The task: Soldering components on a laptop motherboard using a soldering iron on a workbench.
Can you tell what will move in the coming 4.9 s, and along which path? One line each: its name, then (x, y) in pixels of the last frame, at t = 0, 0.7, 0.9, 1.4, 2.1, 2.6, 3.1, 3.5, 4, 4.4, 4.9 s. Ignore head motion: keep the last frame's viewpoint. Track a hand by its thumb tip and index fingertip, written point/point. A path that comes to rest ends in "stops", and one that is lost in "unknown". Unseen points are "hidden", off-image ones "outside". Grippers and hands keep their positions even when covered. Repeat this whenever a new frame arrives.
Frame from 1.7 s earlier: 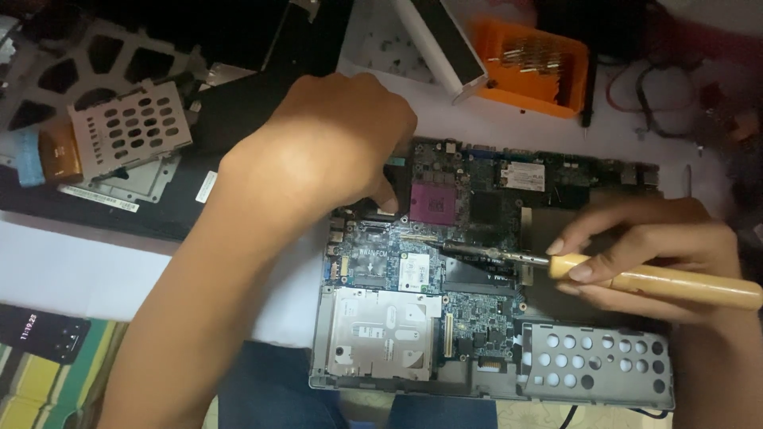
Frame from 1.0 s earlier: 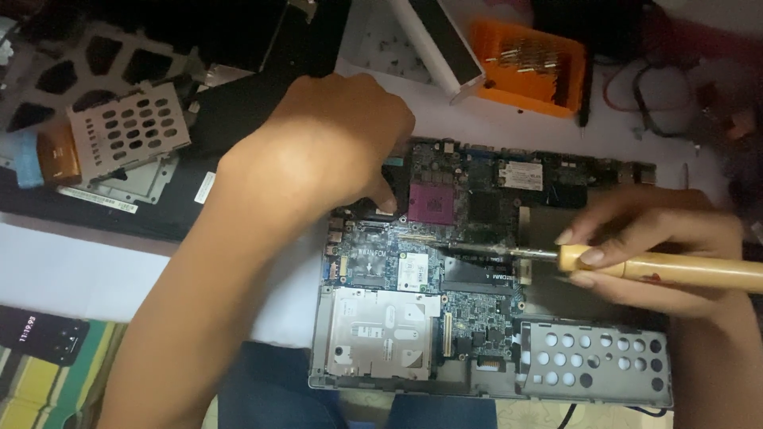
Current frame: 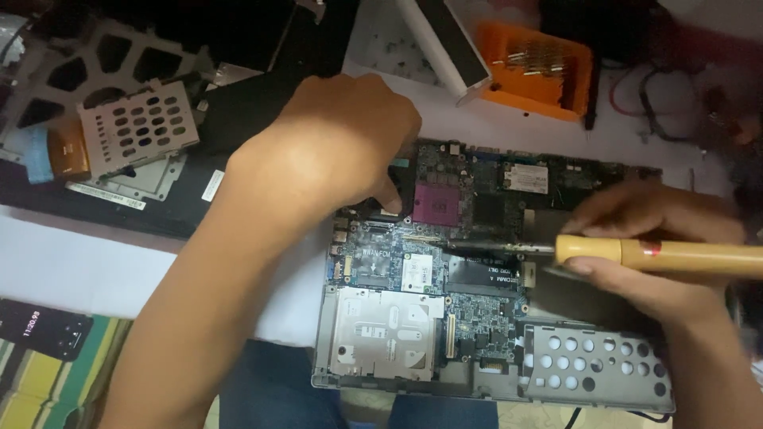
soldering iron with yellow wooden handle: (589, 250) (602, 272) (595, 279) (578, 281) (579, 282) (584, 259) (588, 273) (583, 289) (608, 282) (591, 271) (537, 219)
left hand: (380, 207)/(353, 169) (386, 211)/(382, 157) (380, 212)/(361, 169) (381, 215)/(382, 158) (383, 214)/(380, 161) (381, 210)/(373, 161) (376, 208)/(351, 171) (384, 212)/(384, 155) (382, 213)/(358, 173) (382, 213)/(351, 175) (376, 208)/(368, 164)
right hand: (572, 260)/(593, 242) (586, 289)/(626, 275) (580, 304)/(591, 265) (613, 288)/(567, 277) (594, 306)/(564, 286) (569, 274)/(584, 247) (583, 302)/(567, 255) (624, 331)/(569, 313) (634, 311)/(607, 280) (591, 302)/(588, 268) (535, 207)/(527, 206)

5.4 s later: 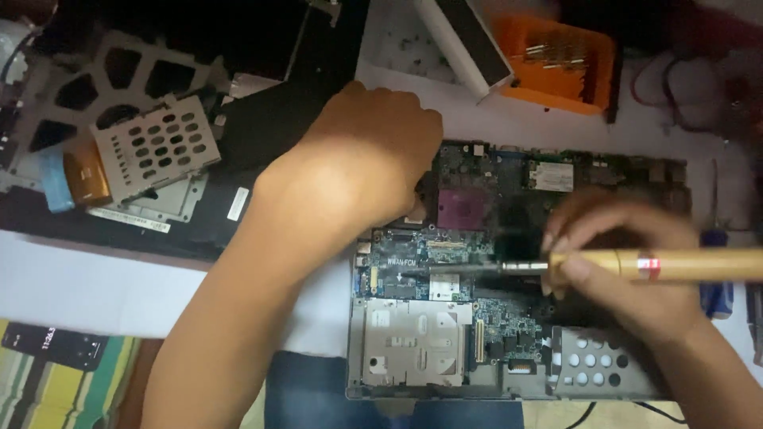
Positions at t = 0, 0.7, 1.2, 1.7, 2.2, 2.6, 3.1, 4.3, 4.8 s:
soldering iron with yellow wooden handle: (582, 265) (629, 291) (635, 254) (611, 282) (596, 284) (592, 279) (596, 275) stops
laptop motherboard in gray chassis: (519, 274) (539, 265) (536, 245) (525, 243) (523, 239) (523, 241) stops
left hand: (408, 207)/(396, 168) (436, 197)/(439, 134) (457, 185)/(446, 95) (459, 191)/(454, 96) (462, 189)/(458, 91) (465, 187)/(456, 91) (465, 190)/(459, 92) (462, 184)/(463, 96) (463, 183)/(459, 99)
right hand: (560, 263)/(563, 249) (614, 288)/(612, 274) (633, 225)/(634, 243) (619, 268)/(597, 248) (597, 276)/(576, 252) (598, 268)/(598, 272) (600, 256)/(601, 273) (590, 253)/(603, 259) (593, 256)/(597, 255)

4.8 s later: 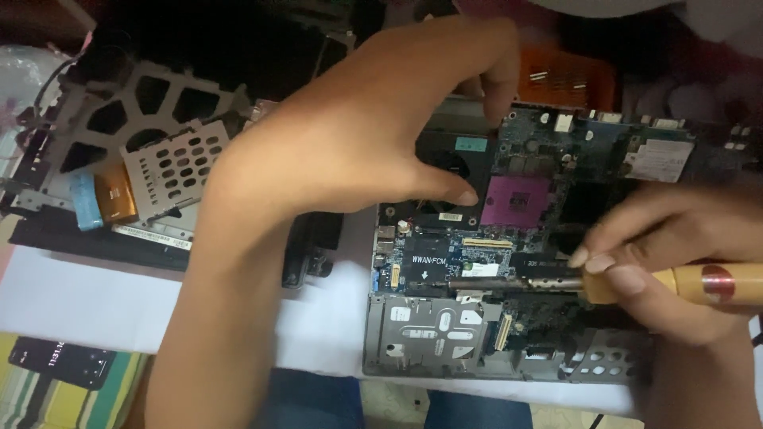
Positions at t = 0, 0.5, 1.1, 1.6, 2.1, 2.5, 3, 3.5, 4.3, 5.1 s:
soldering iron with yellow wooden handle: (610, 286) (613, 280) (684, 267) (637, 257) (628, 274) (622, 271) (622, 271) (625, 274) (624, 283) (625, 284)
laptop motherboard in gray chassis: (550, 257) (552, 266) (551, 277) (540, 292) (534, 294) stops
left hand: (482, 202)/(480, 125) (480, 204)/(479, 118) (434, 203)/(487, 126) (432, 217)/(431, 181) (427, 220)/(435, 178) (427, 218)/(445, 160) stops
right hand: (609, 272)/(613, 271) (614, 264)/(601, 278) (671, 287)/(689, 255) (616, 258)/(616, 236) (605, 274)/(601, 264) (597, 272)/(593, 264) (602, 274)/(593, 261) (605, 277)/(596, 266) (664, 285)/(603, 277) (599, 303)/(601, 276)

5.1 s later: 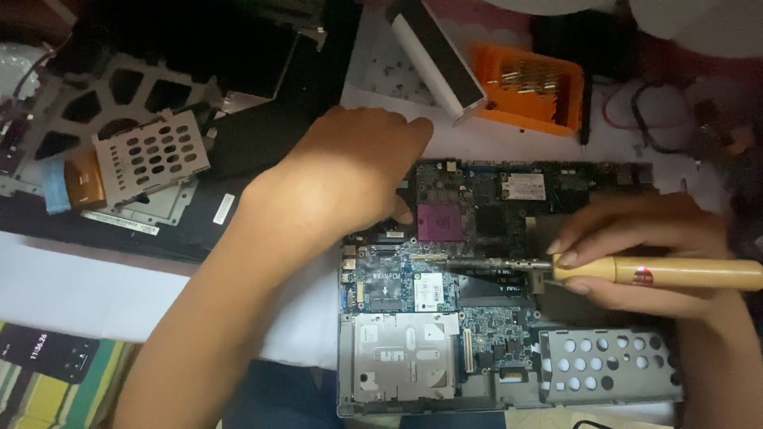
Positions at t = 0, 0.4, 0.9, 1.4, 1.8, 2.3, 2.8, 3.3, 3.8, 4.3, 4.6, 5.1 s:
soldering iron with yellow wooden handle: (584, 268) (583, 267) (583, 266) (584, 266) (589, 263) (593, 263) (587, 263) (588, 269) (592, 274) (590, 286) (597, 281) (589, 267)
right hand: (562, 289)/(561, 262) (565, 287)/(562, 262) (567, 283)/(562, 259) (568, 286)/(561, 259) (577, 279)/(563, 248) (573, 280)/(570, 251) (569, 282)/(566, 252) (581, 291)/(563, 261) (589, 296)/(577, 277) (639, 302)/(577, 312) (624, 315)/(587, 299) (572, 289)/(569, 268)

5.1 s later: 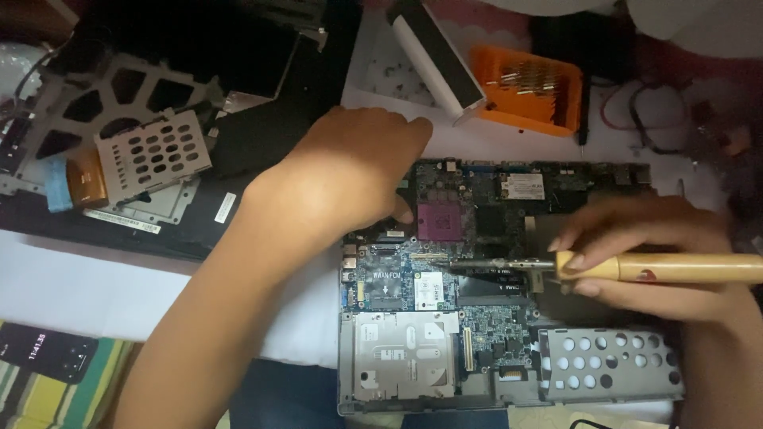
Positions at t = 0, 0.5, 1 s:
right hand: (569, 287)/(566, 267) (571, 284)/(565, 252) (576, 282)/(577, 244)

